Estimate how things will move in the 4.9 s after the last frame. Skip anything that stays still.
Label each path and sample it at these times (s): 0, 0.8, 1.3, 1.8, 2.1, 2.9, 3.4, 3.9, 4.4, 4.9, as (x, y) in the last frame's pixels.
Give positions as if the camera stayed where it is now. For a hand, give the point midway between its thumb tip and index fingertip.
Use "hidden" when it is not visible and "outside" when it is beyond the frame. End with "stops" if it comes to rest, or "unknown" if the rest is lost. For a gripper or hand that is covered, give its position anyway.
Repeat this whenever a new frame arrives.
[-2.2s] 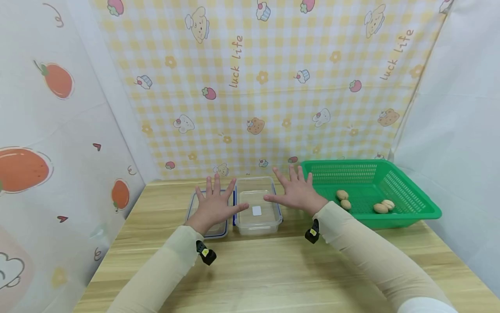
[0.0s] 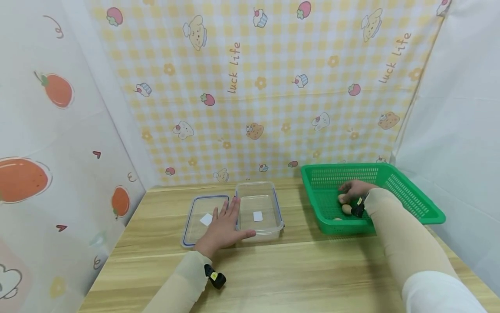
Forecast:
small tan egg: (342, 198) (331, 179) (311, 169) (283, 171) (266, 177) (247, 193) (246, 199) stops
right hand: (338, 196) (327, 179) (307, 168) (278, 170) (262, 177) (242, 193) (242, 200) (241, 198) (242, 198) (262, 177)

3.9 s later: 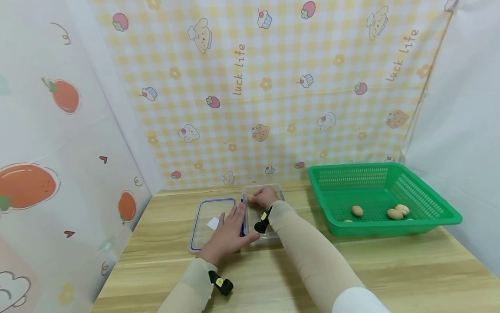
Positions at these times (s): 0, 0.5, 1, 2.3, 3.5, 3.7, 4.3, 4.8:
small tan egg: (357, 210) (357, 210) (357, 210) (357, 210) (356, 214) (355, 215) (354, 205) (346, 192)
right hand: (247, 200) (248, 201) (268, 179) (349, 190) (353, 213) (353, 216) (350, 205) (343, 189)

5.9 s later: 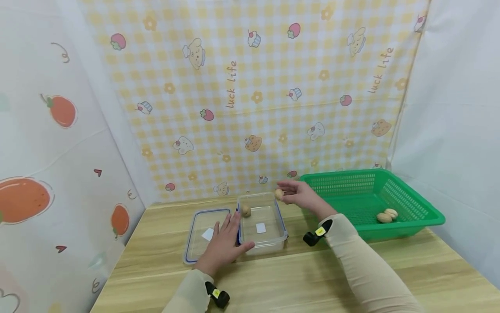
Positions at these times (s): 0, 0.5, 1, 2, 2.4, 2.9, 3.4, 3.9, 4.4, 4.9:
small tan egg: (280, 194) (254, 205) (248, 212) (247, 223) stops
right hand: (276, 191) (250, 203) (243, 210) (241, 221) (245, 210) (287, 187) (320, 193) (328, 207) (332, 221) (333, 225)

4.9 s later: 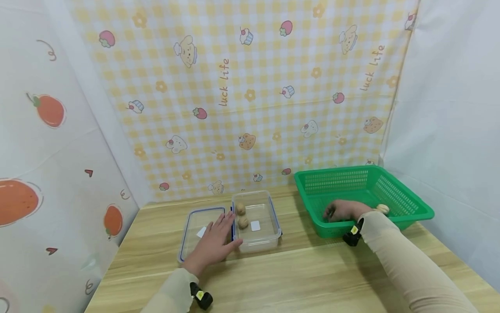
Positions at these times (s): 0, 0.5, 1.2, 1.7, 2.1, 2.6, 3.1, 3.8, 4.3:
small tan egg: hidden (327, 213) (301, 193) (270, 196) (253, 208) (245, 222) (245, 231) stops
right hand: (326, 222) (321, 211) (295, 191) (263, 195) (247, 206) (238, 222) (237, 232) (238, 234) (240, 223)

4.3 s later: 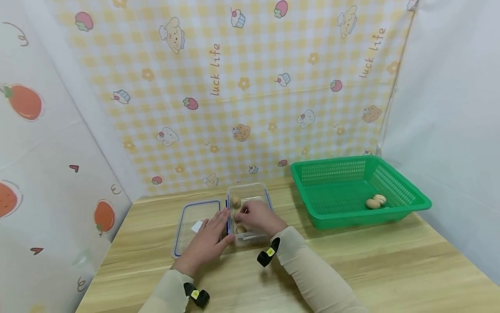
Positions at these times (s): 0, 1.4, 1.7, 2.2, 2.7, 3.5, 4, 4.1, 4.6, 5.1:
small pale beige egg: (380, 199) (380, 199) (380, 199) (380, 199) (371, 200) (356, 184) (333, 171) (327, 170) (300, 167) (280, 171)
right hand: (235, 218) (339, 157) (359, 170) unknown

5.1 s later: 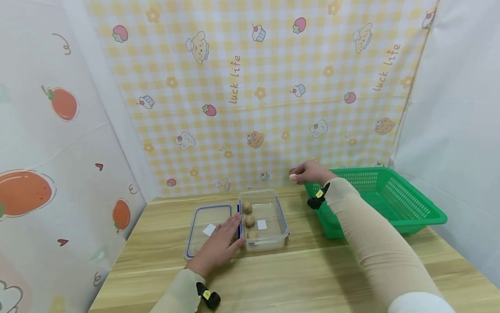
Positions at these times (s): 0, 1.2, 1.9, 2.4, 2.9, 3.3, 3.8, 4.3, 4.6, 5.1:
small pale beige egg: (294, 177) (261, 199) (258, 211) stops
right hand: (289, 177) (257, 200) (255, 211) (256, 211) (268, 186) (299, 178) (335, 190) (348, 210) (350, 222) (356, 228)

